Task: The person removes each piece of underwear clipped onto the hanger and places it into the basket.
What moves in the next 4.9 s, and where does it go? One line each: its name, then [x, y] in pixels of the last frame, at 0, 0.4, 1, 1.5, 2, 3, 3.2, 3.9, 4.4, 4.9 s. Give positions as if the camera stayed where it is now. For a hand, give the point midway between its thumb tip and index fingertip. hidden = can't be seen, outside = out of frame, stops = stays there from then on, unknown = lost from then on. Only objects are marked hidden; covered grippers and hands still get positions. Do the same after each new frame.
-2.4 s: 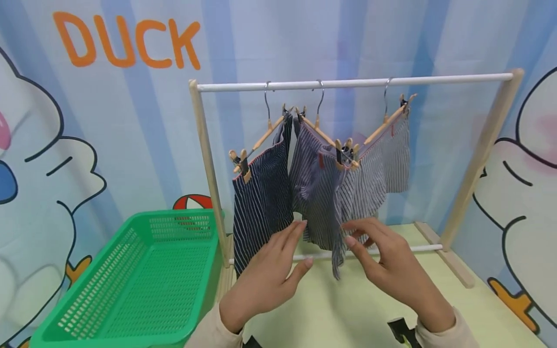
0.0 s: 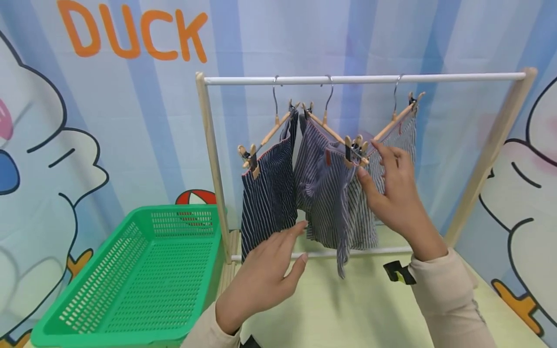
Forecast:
wooden clip hanger: [393, 124] [393, 124] [394, 124] [390, 122] [388, 122] [393, 118] [395, 118] [405, 134] [402, 157] [399, 167]
light gray striped boxer shorts: [364, 200] [364, 200] [364, 200] [365, 198] [364, 199] [363, 199] [364, 200] [368, 214] [359, 231] [355, 241]
right hand: [358, 157] [355, 149] [353, 150] [357, 152] [359, 148] [365, 148] [367, 149] [372, 159] [367, 180] [363, 190]

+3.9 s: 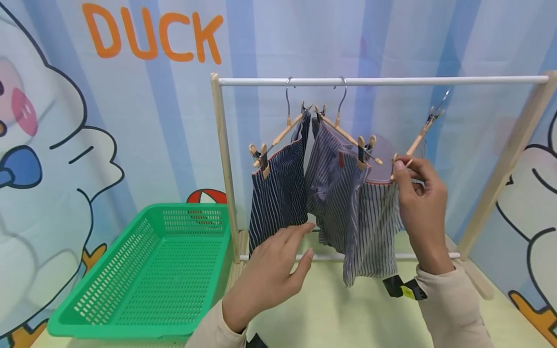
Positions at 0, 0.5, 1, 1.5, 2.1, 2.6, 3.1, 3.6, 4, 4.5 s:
wooden clip hanger: [420, 137] [417, 161] [414, 171] [401, 172] [382, 177] [370, 183] [362, 185] [350, 188] [358, 191] [358, 194]
light gray striped boxer shorts: [379, 218] [370, 236] [365, 246] [353, 251] [340, 257] [332, 261] [356, 212] [346, 217] [357, 221] [361, 228]
left hand: [311, 234] [309, 233] [307, 236] [302, 247] [302, 235] [309, 230] [313, 235] [310, 239] stops
right hand: [385, 162] [380, 184] [375, 194] [359, 202] [339, 211] [326, 217] [317, 223] [305, 230] [304, 231] [301, 232]

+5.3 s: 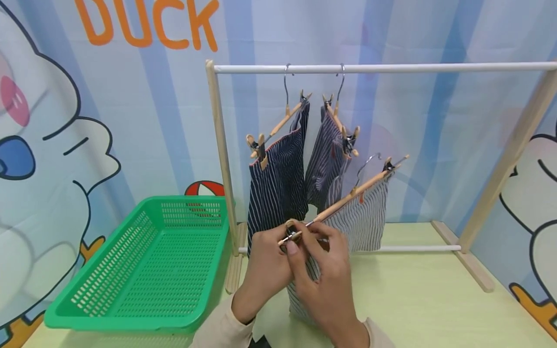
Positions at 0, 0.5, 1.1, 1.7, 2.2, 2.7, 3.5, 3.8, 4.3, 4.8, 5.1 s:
wooden clip hanger: [353, 194] [354, 203] [346, 199] [346, 198] [346, 199] [347, 201] [347, 202] [348, 204] [348, 206] [348, 210] [354, 210]
light gray striped boxer shorts: [352, 232] [354, 247] [352, 244] [313, 259] [326, 253] [329, 252] [329, 254] [330, 256] [328, 259] [329, 261] [333, 263]
left hand: [304, 231] [300, 232] [293, 222] [291, 221] stops
right hand: [292, 230] [286, 234] [288, 231] [310, 218] [341, 203] [363, 194] [387, 184] [390, 186] [388, 192] [386, 198] [390, 201]

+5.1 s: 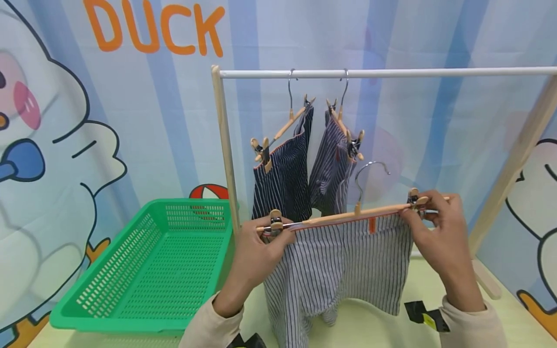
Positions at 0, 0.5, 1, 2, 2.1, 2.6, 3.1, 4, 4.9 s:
light gray striped boxer shorts: [337, 267] [335, 266] [330, 268] [329, 272] [330, 272] stops
right hand: [395, 205] [393, 209] [388, 205] [392, 200] [392, 200] [393, 194] [395, 192] stops

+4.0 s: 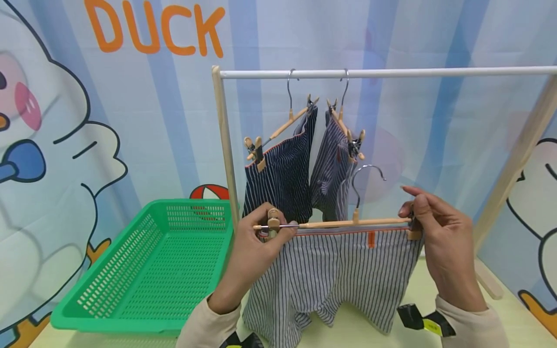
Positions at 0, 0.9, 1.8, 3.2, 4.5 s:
wooden clip hanger: [355, 222] [355, 224] [355, 223] [352, 216] [349, 208]
light gray striped boxer shorts: [331, 276] [330, 277] [296, 296] [294, 289] [296, 275]
left hand: [288, 224] [288, 224] [288, 225] [282, 212] [282, 201]

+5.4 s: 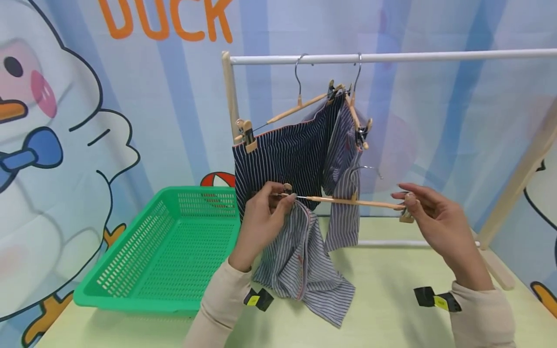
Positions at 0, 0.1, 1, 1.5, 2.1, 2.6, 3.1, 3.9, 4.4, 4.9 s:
light gray striped boxer shorts: [303, 263] [303, 263] [305, 265] [303, 266] [303, 270] [303, 272] [306, 296] stops
left hand: [290, 191] [288, 191] [286, 191] [287, 191] [286, 192] [285, 190] [287, 191] [293, 194] [294, 194] [301, 197]
right hand: [390, 191] [387, 195] [391, 203] [394, 201] [394, 200] [395, 200] [396, 199] [397, 195] [377, 197] [354, 201]

